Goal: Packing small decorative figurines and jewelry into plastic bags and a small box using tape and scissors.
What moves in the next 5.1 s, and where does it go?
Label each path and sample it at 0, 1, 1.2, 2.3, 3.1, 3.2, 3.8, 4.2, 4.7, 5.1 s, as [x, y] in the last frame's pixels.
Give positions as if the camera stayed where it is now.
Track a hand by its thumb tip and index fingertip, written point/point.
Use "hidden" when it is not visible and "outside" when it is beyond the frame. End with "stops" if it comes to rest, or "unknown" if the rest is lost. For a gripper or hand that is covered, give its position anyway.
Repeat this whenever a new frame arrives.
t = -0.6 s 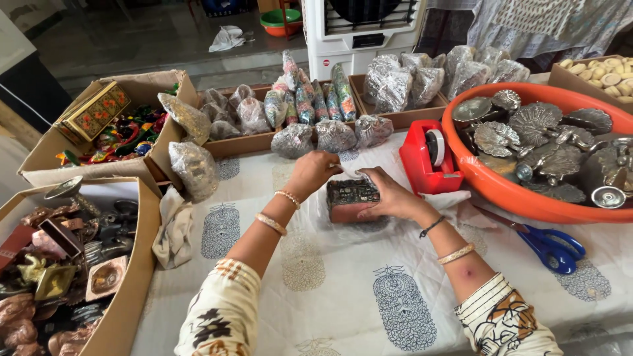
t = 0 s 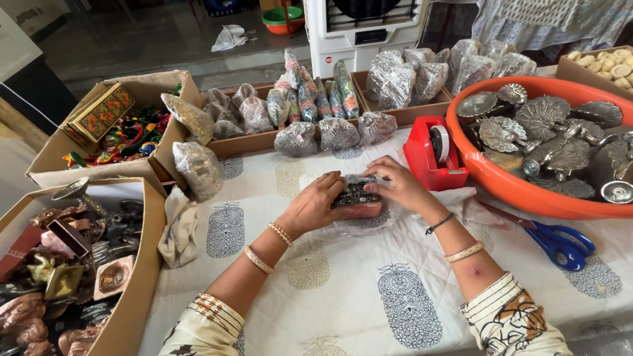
left hand: [352, 213]/[344, 188] [347, 210]/[354, 181] [347, 209]/[355, 181] [349, 208]/[354, 181] [351, 207]/[368, 182] [351, 207]/[368, 182] [353, 208]/[368, 183] [356, 212]/[365, 184] stops
right hand: [365, 195]/[364, 176] [386, 192]/[385, 179] [393, 202]/[387, 175] [386, 190]/[385, 169] [387, 173]/[389, 179] [385, 179]/[388, 179] [371, 237]/[364, 222] [362, 213]/[365, 207] [358, 210]/[371, 204] [381, 219]/[388, 211]

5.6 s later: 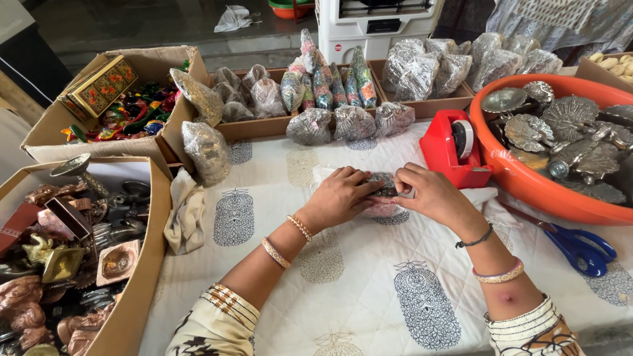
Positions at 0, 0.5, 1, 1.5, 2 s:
clear plastic wrap: [371, 199] [364, 200] [358, 198] stops
left hand: [372, 206]/[380, 183] [365, 202]/[363, 175] [337, 242]/[336, 219] [334, 206]/[317, 190] [304, 164]/[309, 163]
right hand: [395, 201]/[405, 187] [369, 209]/[367, 163] [370, 208]/[359, 180] stops

